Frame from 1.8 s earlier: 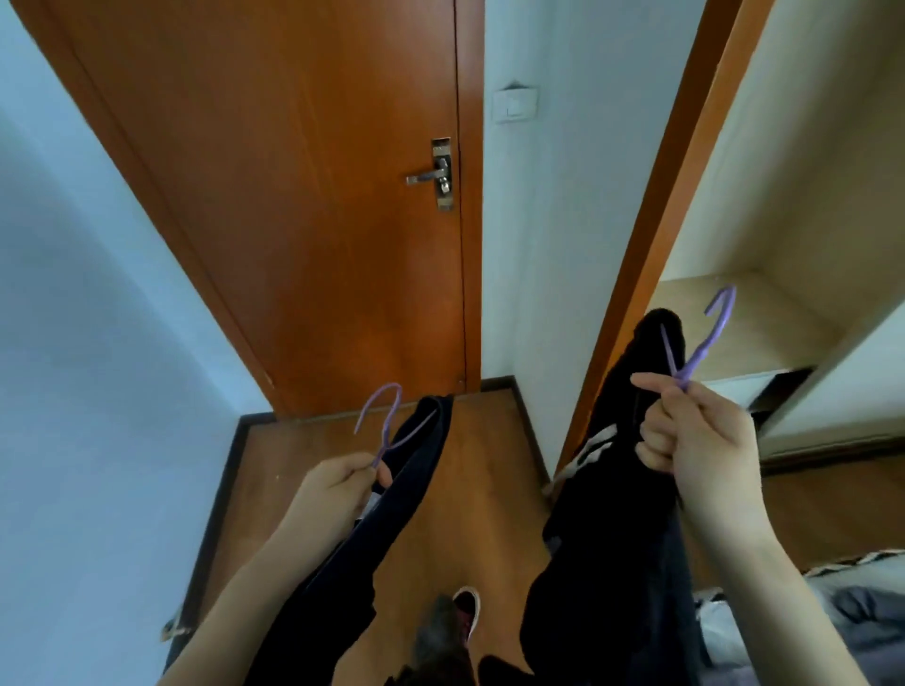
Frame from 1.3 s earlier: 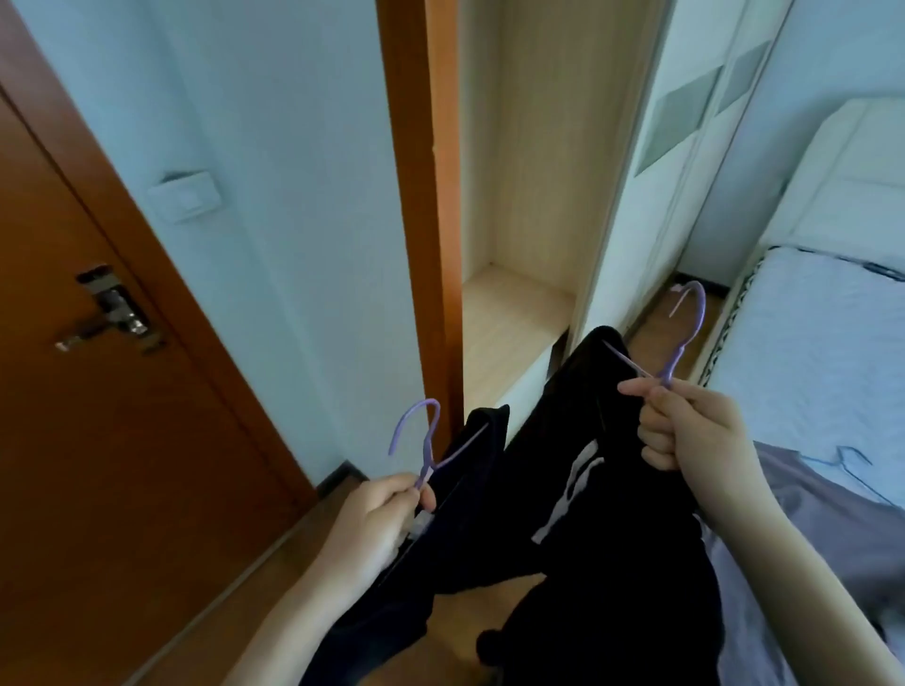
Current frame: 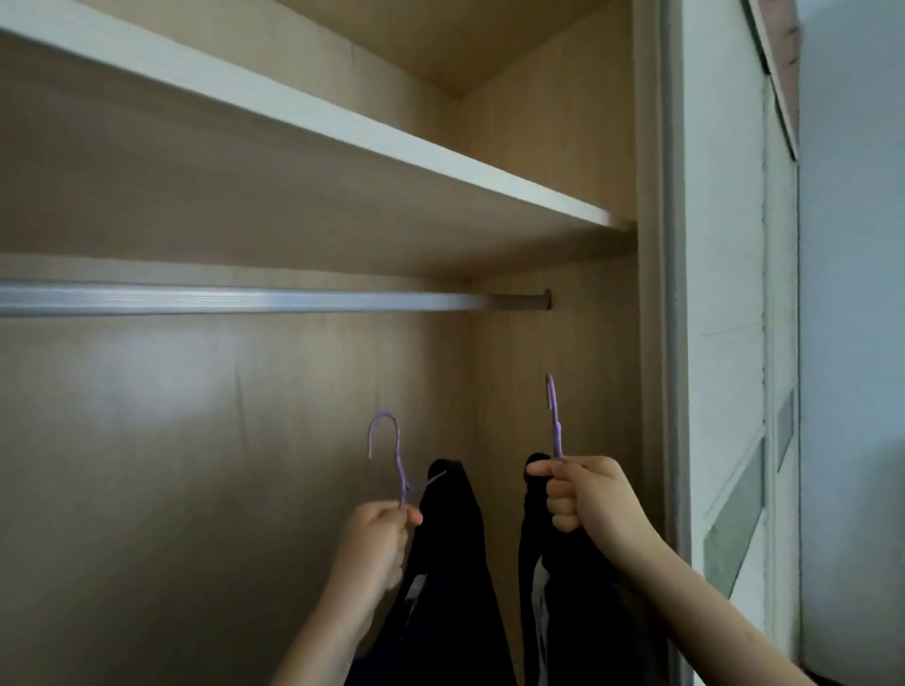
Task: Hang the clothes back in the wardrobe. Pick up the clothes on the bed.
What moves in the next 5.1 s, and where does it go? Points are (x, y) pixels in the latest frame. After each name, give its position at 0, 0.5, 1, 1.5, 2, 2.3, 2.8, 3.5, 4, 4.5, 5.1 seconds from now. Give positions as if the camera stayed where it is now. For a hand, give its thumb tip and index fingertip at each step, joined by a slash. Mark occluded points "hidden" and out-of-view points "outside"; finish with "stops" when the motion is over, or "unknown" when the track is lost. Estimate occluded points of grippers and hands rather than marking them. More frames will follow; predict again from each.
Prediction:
navy printed shorts on purple hanger: (445, 608) (432, 466) (445, 460) (433, 453) (439, 444) (442, 464) (470, 459) (506, 539) (506, 539) (506, 539) hidden
black trousers on purple hanger: (580, 608) (499, 454) (477, 448) (479, 458) (485, 457) (493, 470) (504, 467) outside outside outside hidden
left hand: (398, 511)/(417, 523) (400, 414)/(418, 423) (435, 411)/(440, 415) (433, 350)/(448, 345) (445, 336)/(459, 333) (450, 357)/(462, 356) (480, 356)/(492, 353) (480, 419)/(484, 411) outside outside unknown
right hand: (553, 469)/(527, 476) (509, 336)/(496, 336) (487, 345)/(480, 341) (485, 349)/(476, 346) (488, 348)/(479, 346) (500, 350)/(494, 346) (508, 348)/(503, 345) (562, 420)/(549, 409) outside outside unknown

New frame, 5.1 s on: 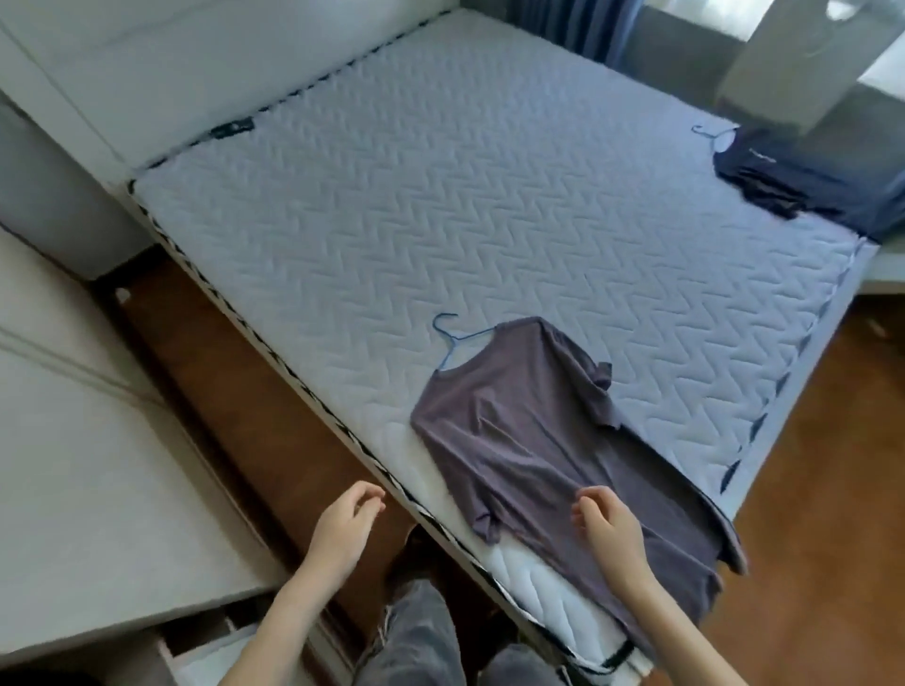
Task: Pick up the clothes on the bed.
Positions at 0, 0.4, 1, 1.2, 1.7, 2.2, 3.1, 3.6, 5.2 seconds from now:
gray T-shirt on blue hanger: (566, 460) (566, 460) (544, 454) (545, 430) (676, 525) outside outside outside outside
left hand: (377, 503)/(388, 504) (431, 377)/(430, 377) (451, 359)/(452, 362) (467, 344)/(474, 349) (649, 455)/(645, 477) (764, 623)/(764, 659) outside outside outside
right hand: (581, 503)/(570, 503) (549, 457)/(562, 446) (537, 473)/(552, 462) (547, 466)/(557, 455) (726, 641)/(726, 616) outside outside outside outside

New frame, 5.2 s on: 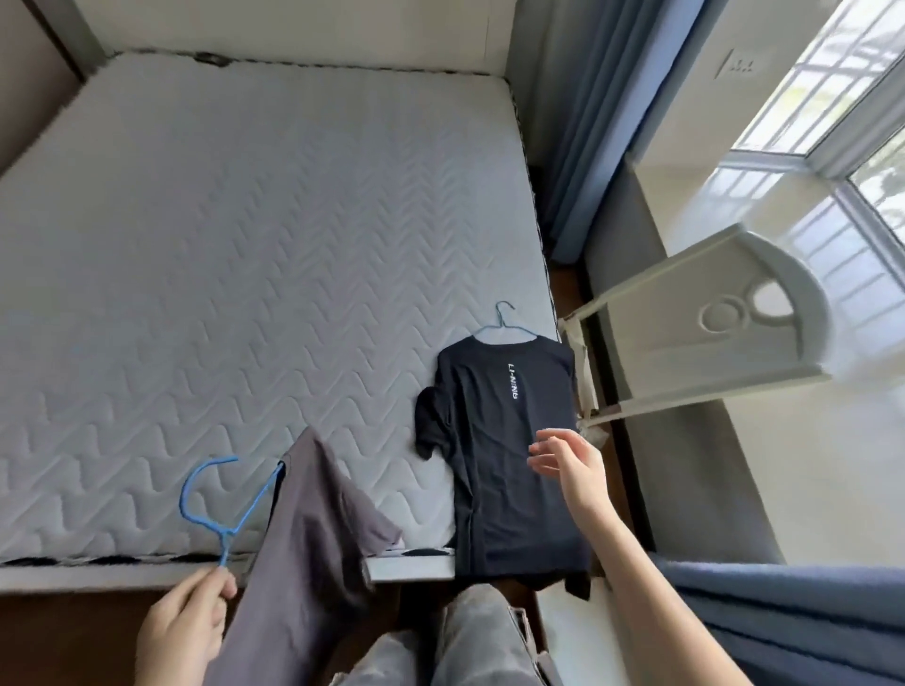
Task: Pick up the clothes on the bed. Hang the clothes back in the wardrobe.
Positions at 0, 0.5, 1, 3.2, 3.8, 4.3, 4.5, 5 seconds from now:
gray T-shirt on blue hanger: (304, 566) (327, 502) (348, 476) hidden outside outside outside outside
black logo T-shirt on blue hanger: (509, 446) (509, 446) (509, 436) outside outside outside outside outside
left hand: (228, 572)/(232, 600) (164, 491)/(170, 512) (311, 455)/(324, 465) unknown
right hand: (552, 445)/(535, 442) (502, 328)/(497, 327) (481, 318)/(482, 317) outside outside outside outside outside

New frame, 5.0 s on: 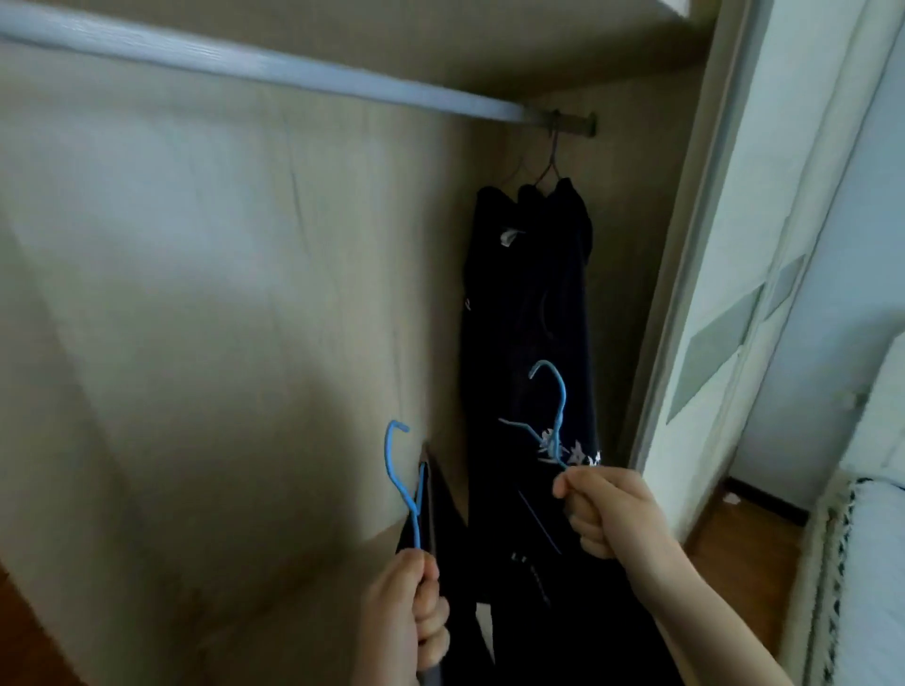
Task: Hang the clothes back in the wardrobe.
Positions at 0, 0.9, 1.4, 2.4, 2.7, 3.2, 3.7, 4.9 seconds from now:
navy printed shorts on purple hanger: (530, 318) (530, 318) (530, 318) (530, 318) (529, 287) (510, 299) (499, 288) (562, 329)
black trousers on purple hanger: (573, 233) (573, 233) (573, 233) (573, 233) (573, 233) (573, 233) (573, 233) (582, 272)
gray T-shirt on blue hanger: (450, 594) (409, 248) (380, 254) stops
black logo T-shirt on blue hanger: (566, 608) (435, 248) (415, 260) (438, 265) stops
left hand: (417, 546)/(429, 574) (358, 156)/(374, 156) (345, 178)/(356, 173) (298, 88)/(252, 82) (297, 84)/(248, 70) stops
right hand: (566, 473)/(558, 495) (423, 139)/(410, 140) (399, 170)/(388, 170) (449, 153)/(440, 168) (539, 176)/(539, 180) (509, 190)/(496, 195) (494, 191)/(472, 201) (558, 203)/(558, 187)

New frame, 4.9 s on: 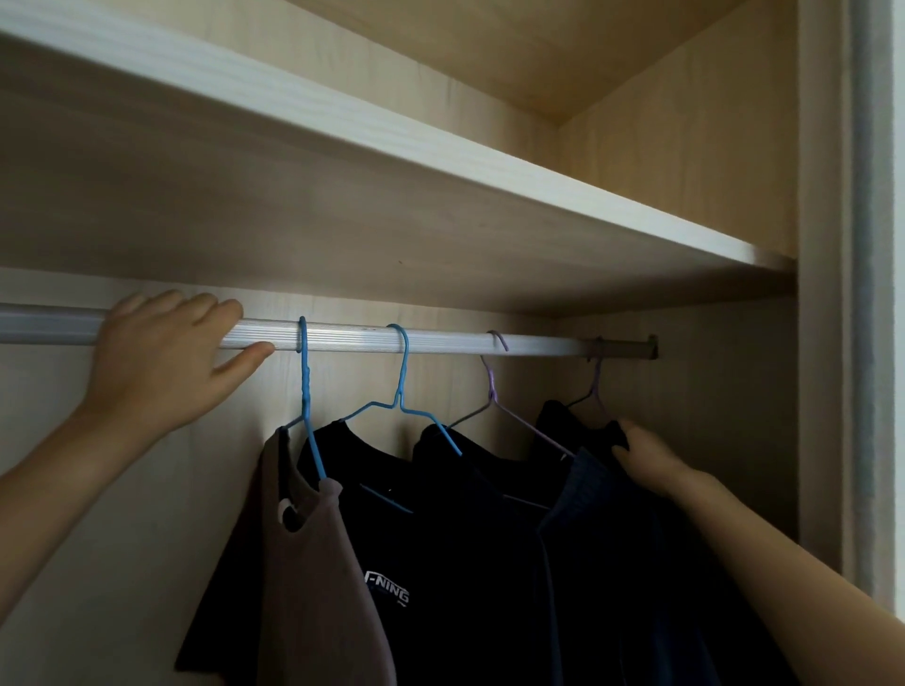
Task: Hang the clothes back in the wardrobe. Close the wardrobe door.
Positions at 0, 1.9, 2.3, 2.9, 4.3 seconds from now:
black trousers on purple hanger: (665, 552) (652, 517) (652, 517) (652, 517) hidden
white sliding wardrobe door: (884, 368) (884, 368) (884, 368) outside hidden
right hand: (616, 448)/(614, 424) outside outside outside unknown

